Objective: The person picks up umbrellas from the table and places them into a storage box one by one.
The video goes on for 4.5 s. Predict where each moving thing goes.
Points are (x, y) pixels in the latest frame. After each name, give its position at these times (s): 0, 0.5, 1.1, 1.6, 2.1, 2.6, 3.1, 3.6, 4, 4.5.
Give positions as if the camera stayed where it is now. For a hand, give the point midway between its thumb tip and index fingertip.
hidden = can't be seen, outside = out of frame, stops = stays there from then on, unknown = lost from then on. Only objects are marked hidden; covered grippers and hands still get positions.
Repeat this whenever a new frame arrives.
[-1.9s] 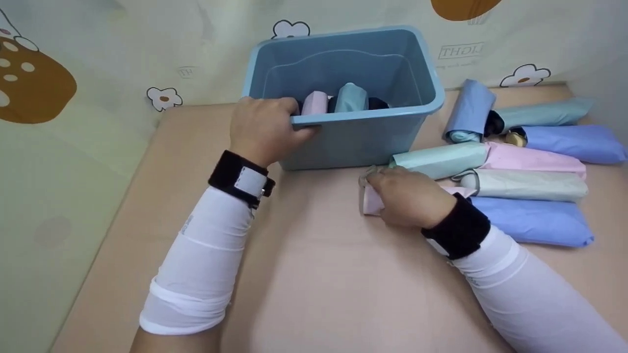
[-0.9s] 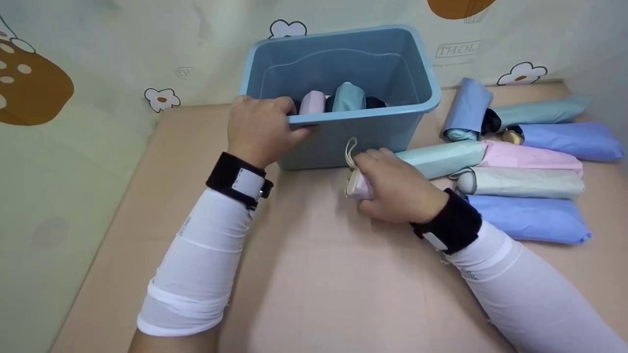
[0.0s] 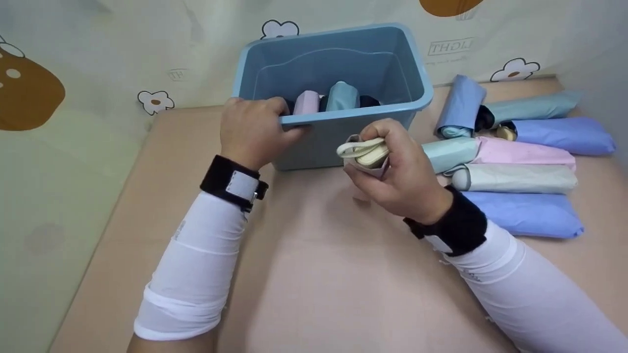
pale pink umbrella with cream handle: (371, 169) (379, 142) (405, 125) (436, 95) (413, 91) (395, 89) (379, 85) (382, 95) hidden hidden
right hand: (353, 157) (385, 134) (430, 114) (475, 85) (440, 93) (412, 89) (390, 75) (376, 89) (374, 106) (374, 107)

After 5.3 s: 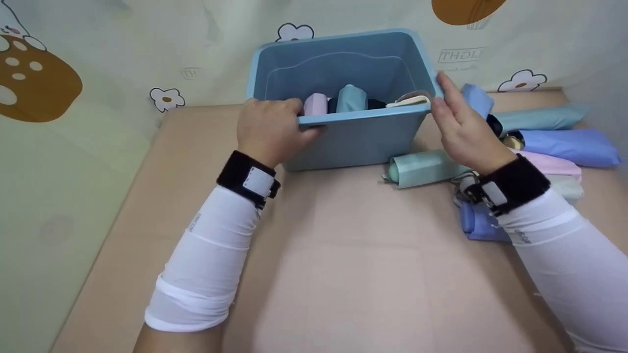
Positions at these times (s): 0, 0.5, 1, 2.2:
mint green umbrella: (432, 168) (434, 169) (434, 170) (415, 183)

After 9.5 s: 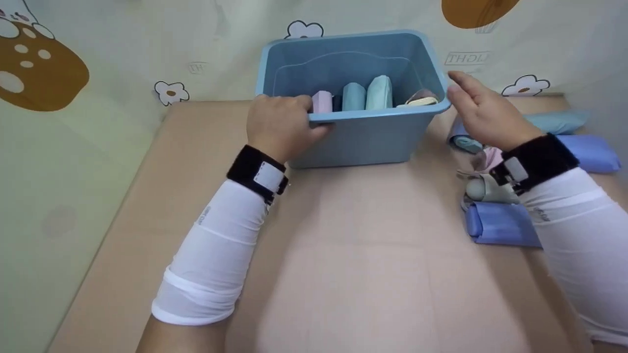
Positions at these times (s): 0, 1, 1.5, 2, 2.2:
periwinkle blue umbrella: (508, 225) (508, 225) (514, 222) (492, 176) (480, 99)

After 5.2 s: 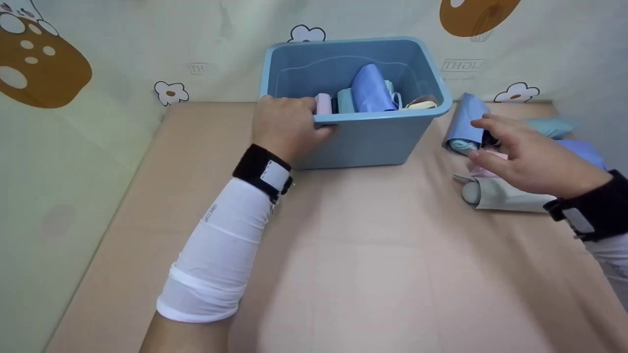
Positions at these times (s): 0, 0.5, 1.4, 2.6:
pale grey-green umbrella: (512, 196) (505, 196) (513, 193) (477, 104)

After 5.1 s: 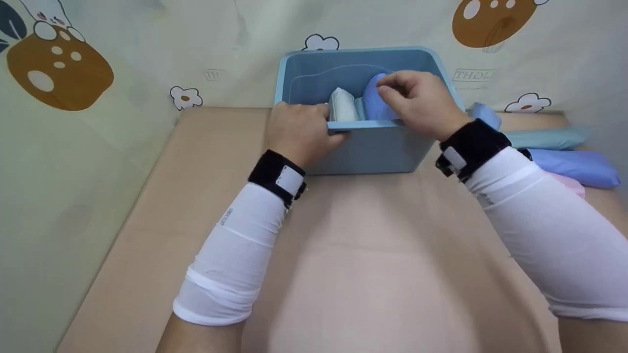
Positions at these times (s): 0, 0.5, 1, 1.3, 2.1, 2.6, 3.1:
bright pink umbrella: (567, 184) (567, 184) (529, 186) (519, 184) (512, 180) (523, 160) (507, 85)
right hand: (376, 91) (489, 118) (490, 184) (489, 185) (493, 182) (508, 135) (536, 56)

